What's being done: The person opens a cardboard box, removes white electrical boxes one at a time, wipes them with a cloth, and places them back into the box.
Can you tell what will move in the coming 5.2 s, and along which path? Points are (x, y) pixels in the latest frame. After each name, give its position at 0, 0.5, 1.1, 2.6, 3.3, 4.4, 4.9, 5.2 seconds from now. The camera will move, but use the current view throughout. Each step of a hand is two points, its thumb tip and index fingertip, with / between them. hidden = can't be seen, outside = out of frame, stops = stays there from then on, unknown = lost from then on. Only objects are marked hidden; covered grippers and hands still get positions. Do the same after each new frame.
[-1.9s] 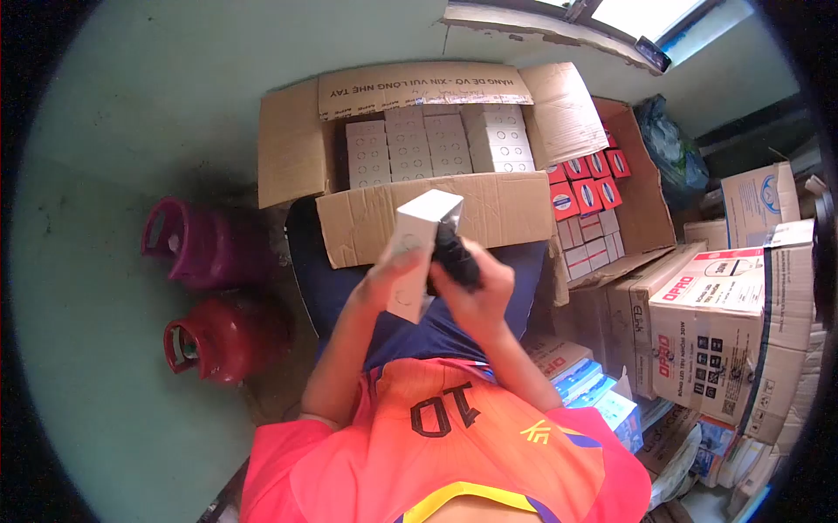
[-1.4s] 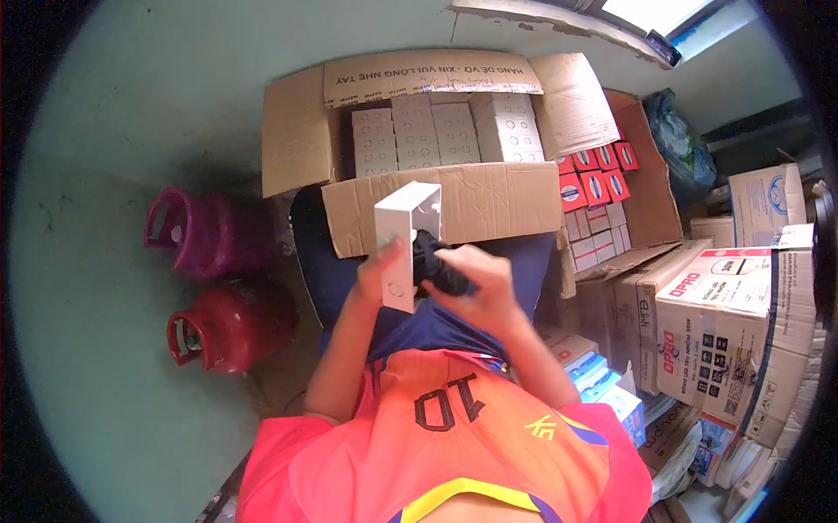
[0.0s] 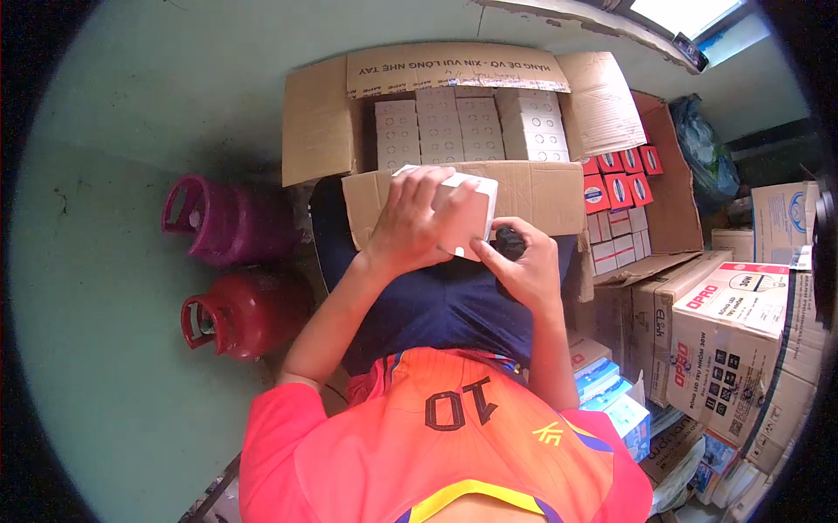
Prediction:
white plastic electrical box: (456, 213) (473, 215) (464, 118) hidden hidden hidden hidden hidden
black cloth: (511, 243) (530, 256) (529, 156) (427, 101) (435, 112) hidden hidden hidden
large cardboard box with printed flap: (456, 141) (456, 141) (439, 127) (452, 137) stops
left hand: (462, 242)/(470, 181) (426, 144)/(419, 115) (369, 70)/(358, 36) (349, 82)/(345, 54) stops
right hand: (476, 248)/(492, 230) (506, 245)/(512, 232) (498, 143)/(521, 126) (376, 92)/(379, 77) (388, 112)/(387, 91) unknown

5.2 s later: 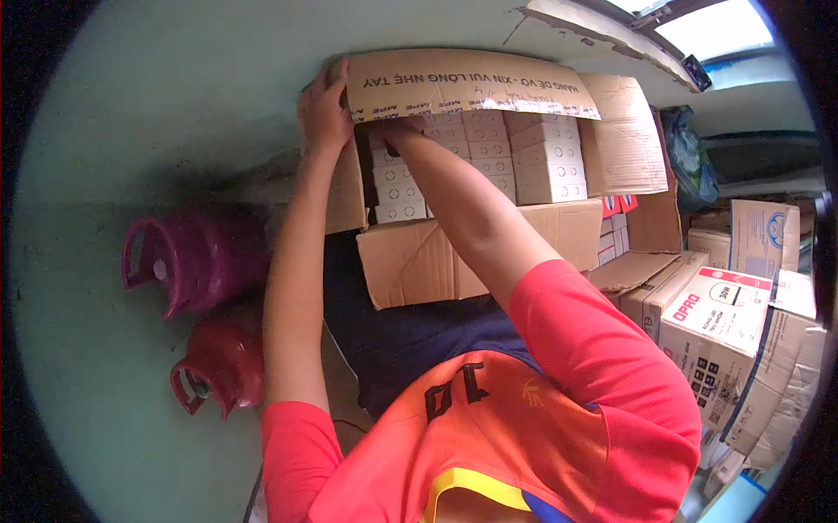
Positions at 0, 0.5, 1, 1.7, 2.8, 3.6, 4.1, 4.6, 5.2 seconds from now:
white plastic electrical box: hidden hidden hidden (472, 130) (496, 131) (523, 159) (548, 196) (517, 234) (500, 316)
black cloth: hidden hidden hidden (497, 141) (520, 137) (548, 163) (581, 222) (576, 292) (577, 324)
left hand: (352, 94)/(346, 60) (353, 92)/(347, 58) (362, 134)/(340, 98) (383, 141)/(382, 116) (396, 105)/(395, 91) (408, 114)/(402, 91) (423, 132)/(409, 98) (454, 236)/(435, 197) (452, 295)/(501, 263)

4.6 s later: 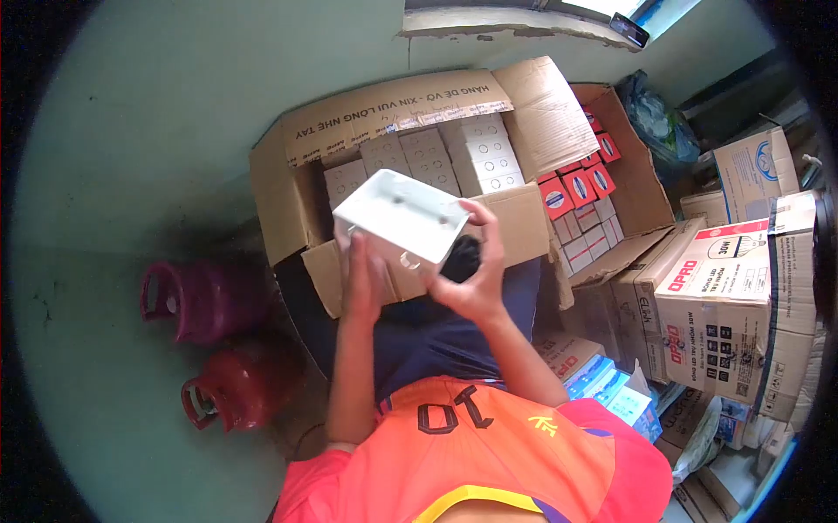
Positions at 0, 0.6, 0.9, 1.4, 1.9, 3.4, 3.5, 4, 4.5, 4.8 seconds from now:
white plastic electrical box: (399, 220) (409, 299) (390, 289) (418, 307) (414, 305) (430, 299) (430, 301) (430, 300) (405, 287) (400, 291)
black cloth: (460, 259) (435, 279) (410, 280) (439, 287) (445, 307) (472, 241) (469, 241) (419, 244) (377, 242) (372, 246)
left hand: (348, 232)/(348, 210) (352, 281)/(402, 251) (353, 264)/(396, 239) (400, 279)/(420, 239) (399, 285)/(421, 242) (403, 289)/(422, 254) (411, 304)/(418, 261) (405, 298)/(417, 273) (378, 291)/(388, 263) (374, 292)/(387, 263)
right hand: (425, 265)/(465, 202) (438, 273)/(437, 238) (421, 312)/(416, 254) (441, 309)/(430, 272) (447, 322)/(441, 290) (483, 245)/(465, 240) (477, 248)/(461, 243) (469, 260)/(439, 263) (710, 502)/(680, 505) outside

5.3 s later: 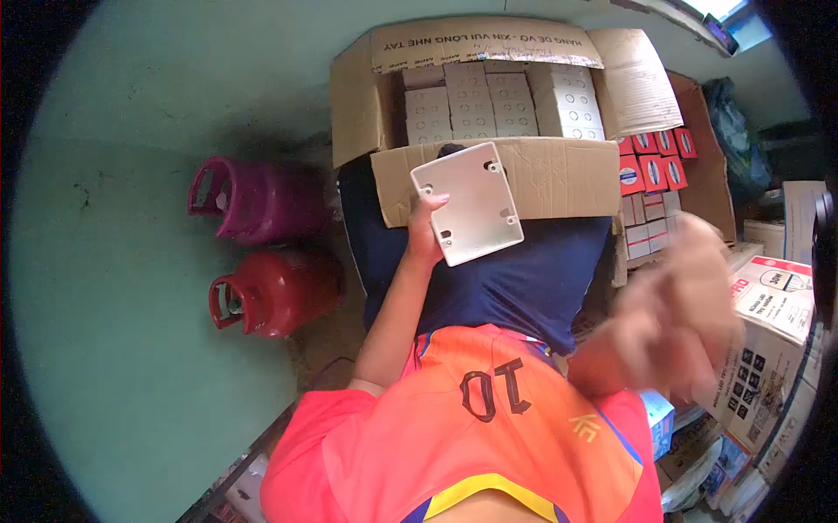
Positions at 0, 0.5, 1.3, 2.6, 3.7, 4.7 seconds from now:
white plastic electrical box: (467, 204) (492, 213) (533, 184) (563, 221) (565, 207) (534, 196)
black cloth: (450, 150) (406, 162) (469, 169) (507, 209) (493, 202) (484, 220)
left hand: (441, 195)/(455, 173) (394, 144)/(393, 140) (476, 156)/(447, 176) (536, 221)/(523, 182) (507, 190)/(505, 180) (480, 170)/(500, 182)
right hand: (631, 282)/(665, 285) (530, 214)/(539, 170) (552, 193)/(554, 171) (587, 206)/(583, 202) (596, 187)/(591, 192) (551, 211)/(552, 205)

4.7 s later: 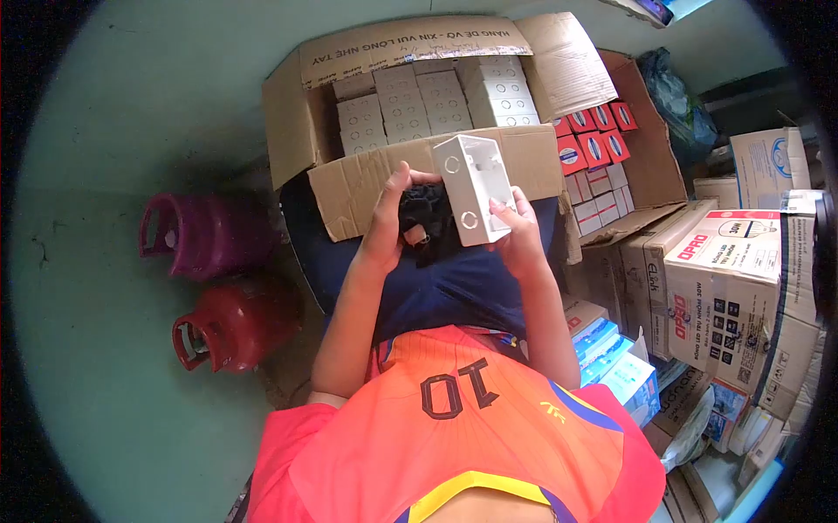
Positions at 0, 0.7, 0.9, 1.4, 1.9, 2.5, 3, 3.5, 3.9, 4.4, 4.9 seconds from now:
white plastic electrical box: (474, 188) (432, 175) (432, 176) (455, 158) (431, 151) (440, 146) (449, 176) (441, 163) (472, 192) (446, 169) (457, 156)
black cloth: (426, 220) (433, 221) (437, 218) (505, 165) (476, 159) (433, 184) (483, 132) (504, 149) (527, 137) (501, 141) (442, 197)
left hand: (415, 171)/(437, 179) (408, 161)/(417, 159) (404, 167)/(386, 150) (465, 202)/(449, 175) (442, 190)/(436, 163) (446, 205)/(438, 193) (452, 226)/(451, 203) (447, 215)/(444, 198) (461, 229)/(457, 206) (466, 183)/(430, 188) (450, 205)/(411, 211)
right hand: (493, 200)/(493, 194) (463, 216)/(441, 195) (420, 232)/(427, 209) (500, 180)/(496, 166) (478, 172)/(484, 137) (433, 193)/(433, 160) (472, 133)/(483, 109) (531, 125)/(504, 115) (555, 127)/(513, 110) (496, 133)/(499, 116) (437, 214)/(449, 174)

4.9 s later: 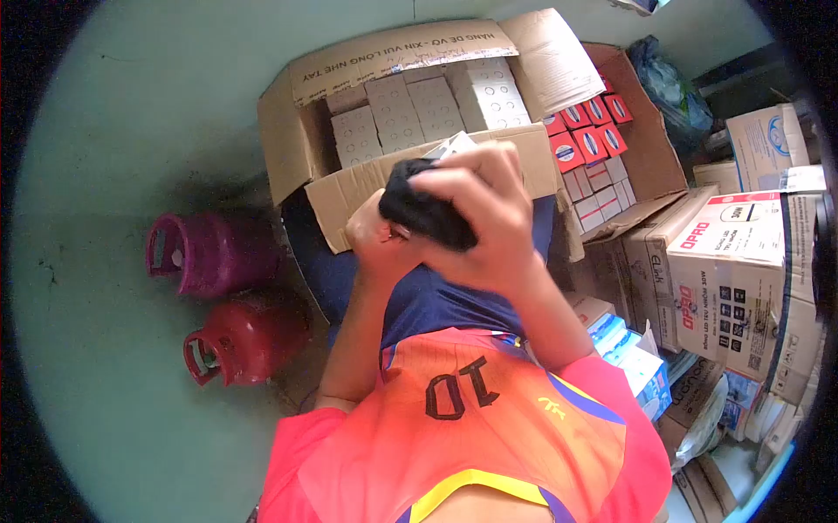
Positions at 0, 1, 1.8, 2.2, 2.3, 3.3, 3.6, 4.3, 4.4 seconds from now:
white plastic electrical box: (443, 163) (410, 180) (426, 206) (436, 211) (428, 195) (405, 201) (404, 199) (421, 205) (411, 210)
black cloth: (424, 205) (503, 176) (442, 175) (437, 186) (425, 246) (473, 224) (470, 223) (449, 247) (484, 202)
left hand: (439, 212)/(401, 220) (371, 170)/(391, 159) (374, 169)/(420, 166) (389, 172)/(431, 174) (367, 163)/(416, 163) (334, 182)/(369, 175) (339, 163)/(389, 167) (370, 179)/(402, 145) (357, 181)/(401, 149)
right hand: (421, 222)/(428, 183) (508, 156)/(503, 145) (440, 193)/(438, 160) (432, 205)/(429, 179) (423, 279)/(403, 261) (459, 224)/(455, 195) (469, 214)/(447, 186) (437, 266)/(435, 227) (471, 206)/(488, 163)

